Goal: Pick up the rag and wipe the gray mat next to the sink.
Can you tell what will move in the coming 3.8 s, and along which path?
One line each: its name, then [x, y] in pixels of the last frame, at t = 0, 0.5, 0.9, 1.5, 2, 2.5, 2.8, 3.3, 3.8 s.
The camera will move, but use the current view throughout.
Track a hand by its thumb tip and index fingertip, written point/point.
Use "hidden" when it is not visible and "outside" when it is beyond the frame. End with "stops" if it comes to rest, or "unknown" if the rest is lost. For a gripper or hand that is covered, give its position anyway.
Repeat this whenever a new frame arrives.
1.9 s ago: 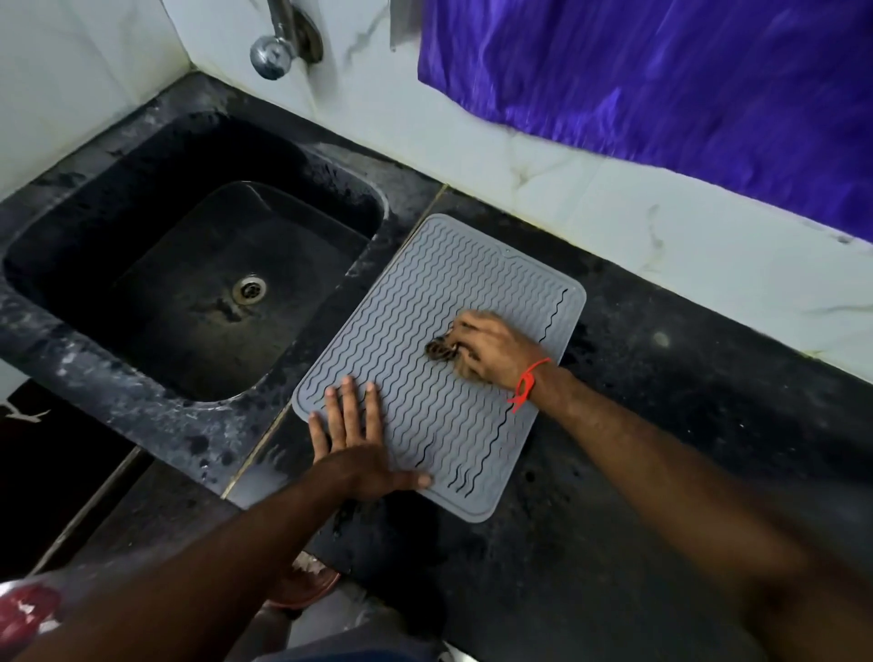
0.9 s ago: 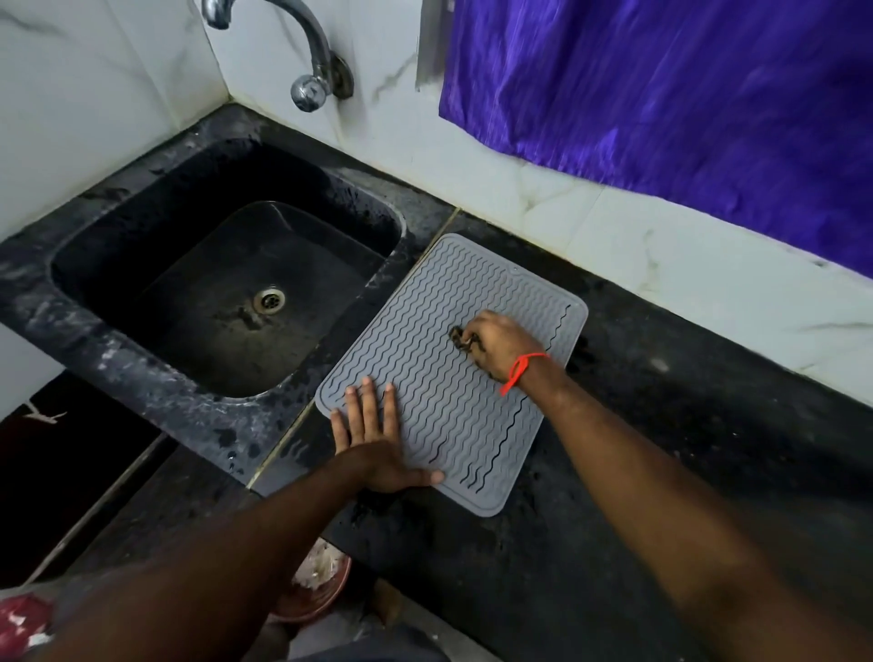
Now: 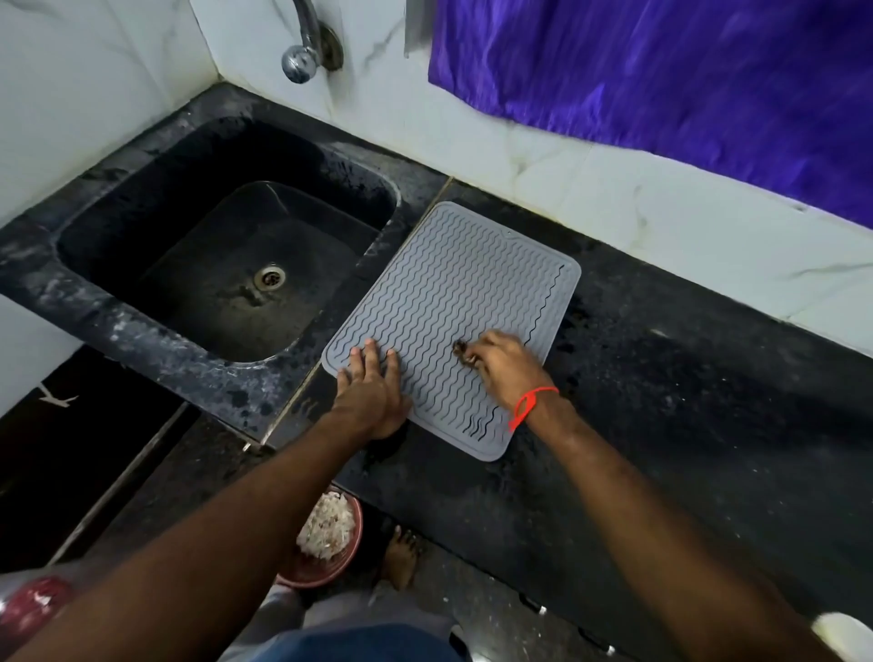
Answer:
brown patterned rag: [468, 356] [481, 366] [457, 418] [461, 358] [518, 255] [503, 262] [469, 318] [439, 441] [424, 347]
left hand: [410, 394]/[391, 347] [425, 386]/[397, 340] [453, 434]/[404, 352] [456, 438]/[405, 348] [457, 436]/[406, 348] [454, 435]/[406, 345] [456, 432]/[407, 342] [413, 411]/[406, 351] [449, 409]/[375, 336]
right hand: [486, 365]/[469, 352] [492, 361]/[477, 350] [463, 405]/[450, 398] [468, 349]/[459, 340] [532, 249]/[520, 246] [510, 260]/[502, 257] [474, 320]/[468, 313] [431, 422]/[424, 417] [431, 363]/[422, 334]

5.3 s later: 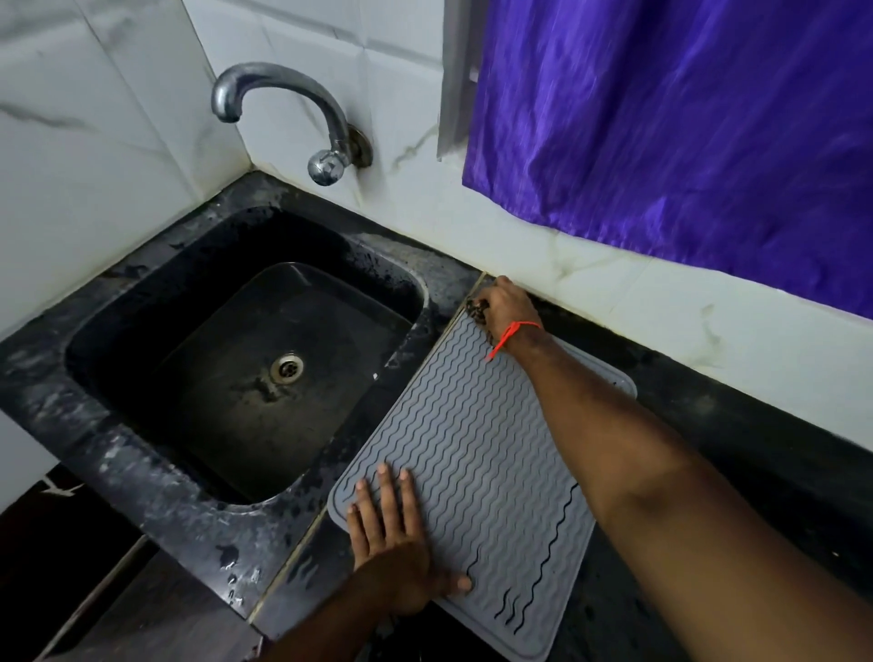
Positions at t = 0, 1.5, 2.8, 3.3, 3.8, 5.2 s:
brown patterned rag: [477, 313] [511, 338] [473, 555] [527, 513] [514, 536] [525, 617]
left hand: [476, 585]/[401, 472] [476, 587]/[399, 473] [472, 610]/[398, 474] [460, 560]/[407, 481] [438, 524]/[405, 489] outside/[451, 515]
right hand: [490, 307]/[479, 299] [523, 334]/[518, 324] [488, 561]/[475, 542] [537, 525]/[525, 498] [519, 534]/[502, 495] [552, 636]/[520, 598]

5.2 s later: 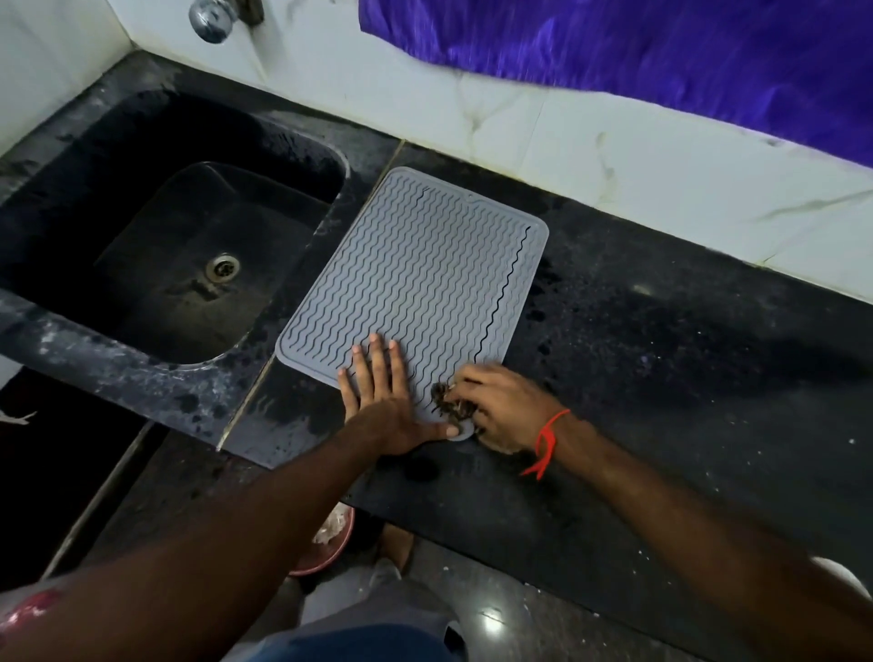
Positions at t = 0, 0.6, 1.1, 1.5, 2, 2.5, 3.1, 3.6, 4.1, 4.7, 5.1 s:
brown patterned rag: [456, 404] [466, 381] [518, 309] [456, 371] [496, 291] [460, 328] [491, 252] [514, 227] [491, 254] [539, 239] [541, 214]
left hand: [465, 430]/[388, 341] [466, 433]/[387, 340] [465, 437]/[390, 339] [465, 432]/[386, 335] [476, 391]/[389, 327] [478, 396]/[388, 327] stops
right hand: [478, 412]/[451, 392] [479, 381]/[455, 365] [528, 303]/[513, 295] [466, 359]/[453, 357] [504, 279]/[484, 255] [472, 333]/[452, 319] [493, 238]/[481, 226] [520, 219]/[513, 212] [501, 250]/[492, 239] [542, 238]/[536, 230] [546, 232]/[548, 212]

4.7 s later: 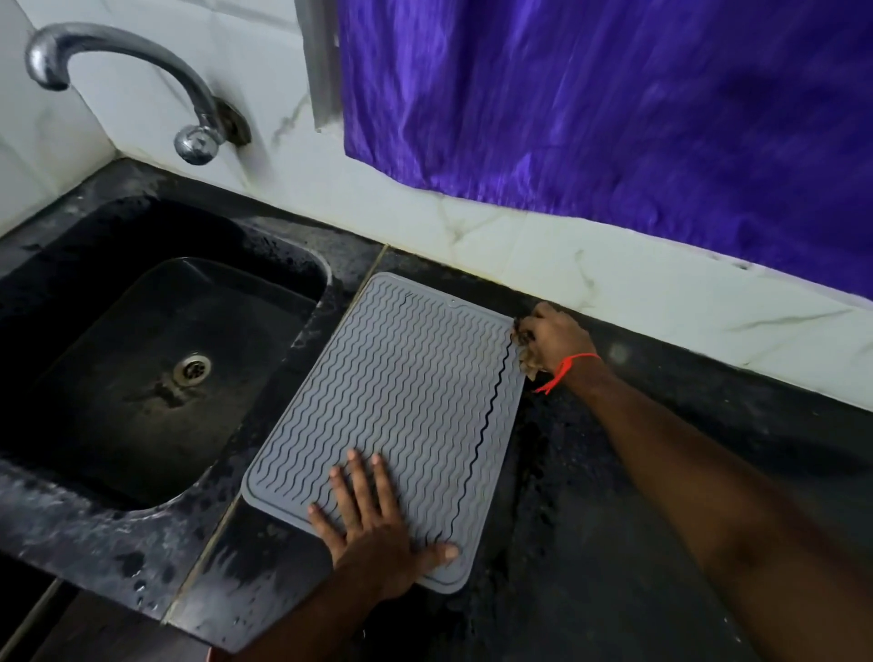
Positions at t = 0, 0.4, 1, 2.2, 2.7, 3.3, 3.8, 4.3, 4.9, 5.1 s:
brown patterned rag: [527, 348] [528, 325] [518, 365] [482, 500] [473, 544] [449, 423] [404, 521] [469, 415] [482, 342] [480, 347]
left hand: [464, 544]/[368, 459] [468, 549]/[370, 459] [467, 564]/[368, 457] [408, 518]/[389, 470] [406, 531]/[371, 451] [397, 571]/[341, 467] [361, 521]/[344, 468] [411, 559]/[341, 459] [406, 581]/[341, 456] [407, 583]/[344, 457]
right hand: [530, 348]/[523, 338] [534, 344]/[535, 322] [524, 362]/[519, 348] [485, 523]/[478, 487] [475, 529]/[461, 508] [458, 429]/[447, 412] [409, 540]/[401, 511] [475, 402]/[470, 383] [491, 332]/[486, 319] [485, 345]/[479, 343]

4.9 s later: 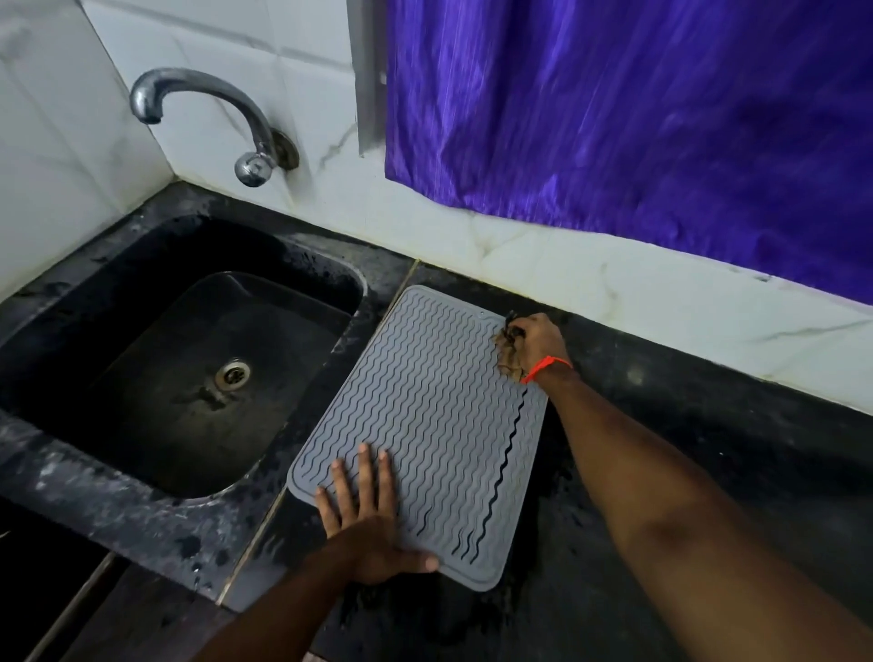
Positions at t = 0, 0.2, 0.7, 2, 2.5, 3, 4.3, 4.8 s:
brown patterned rag: [510, 349] [509, 354] [487, 418] [491, 339] [459, 385] [396, 524] [422, 380] [379, 530]
left hand: [445, 571]/[381, 453] [446, 572]/[383, 454] [449, 570]/[384, 452] [341, 471]/[309, 424] [339, 468]/[308, 423] [337, 473]/[312, 428] [350, 506]/[315, 444] [319, 500]/[320, 448]
right hand: [519, 340]/[513, 328] [514, 352]/[508, 350] [499, 424]/[486, 407] [503, 322]/[501, 316] [469, 387]/[460, 378] [397, 528]/[392, 514] [423, 393]/[424, 378] [367, 520]/[353, 511]

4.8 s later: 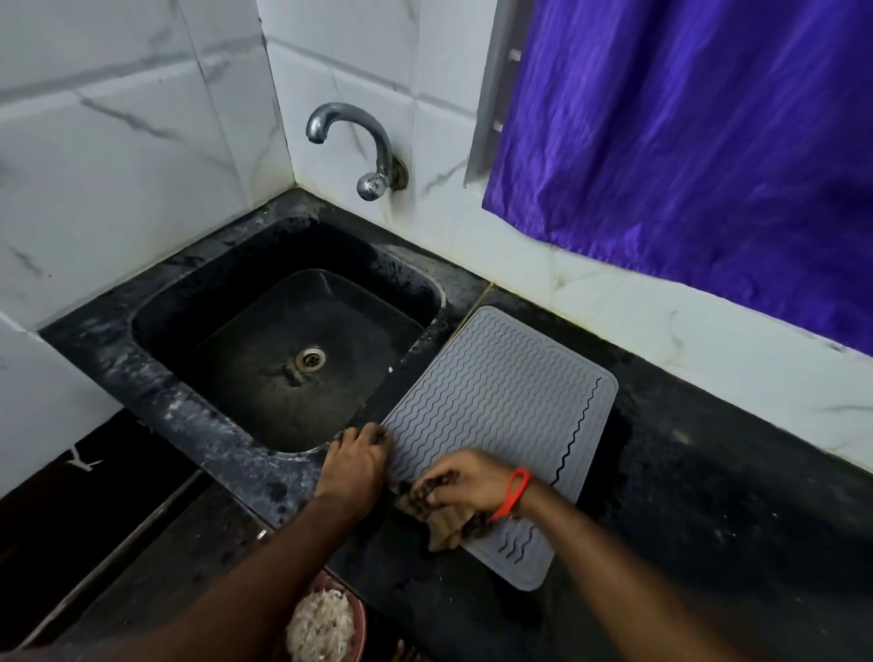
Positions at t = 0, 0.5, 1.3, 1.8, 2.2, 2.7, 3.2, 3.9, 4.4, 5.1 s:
brown patterned rag: [441, 509] [509, 333] [424, 435] [421, 438] [407, 458] [469, 343] [486, 327] [393, 461] [536, 352] [458, 455]
left hand: [386, 474]/[393, 430] [382, 471]/[391, 418] [384, 470]/[376, 407] [374, 478]/[374, 404] [384, 489]/[382, 403] [383, 485]/[388, 411] [383, 481]/[388, 414] [384, 489]/[375, 404] [378, 486]/[391, 420] [380, 495]/[391, 424]
right hand: [432, 497]/[419, 488] [512, 320]/[516, 314] [419, 445]/[424, 428] [426, 428]/[416, 413] [405, 448]/[395, 442] [480, 336]/[465, 331] [493, 326]/[491, 313] [396, 488]/[390, 472] [544, 349]/[544, 349] [463, 431]/[448, 422]

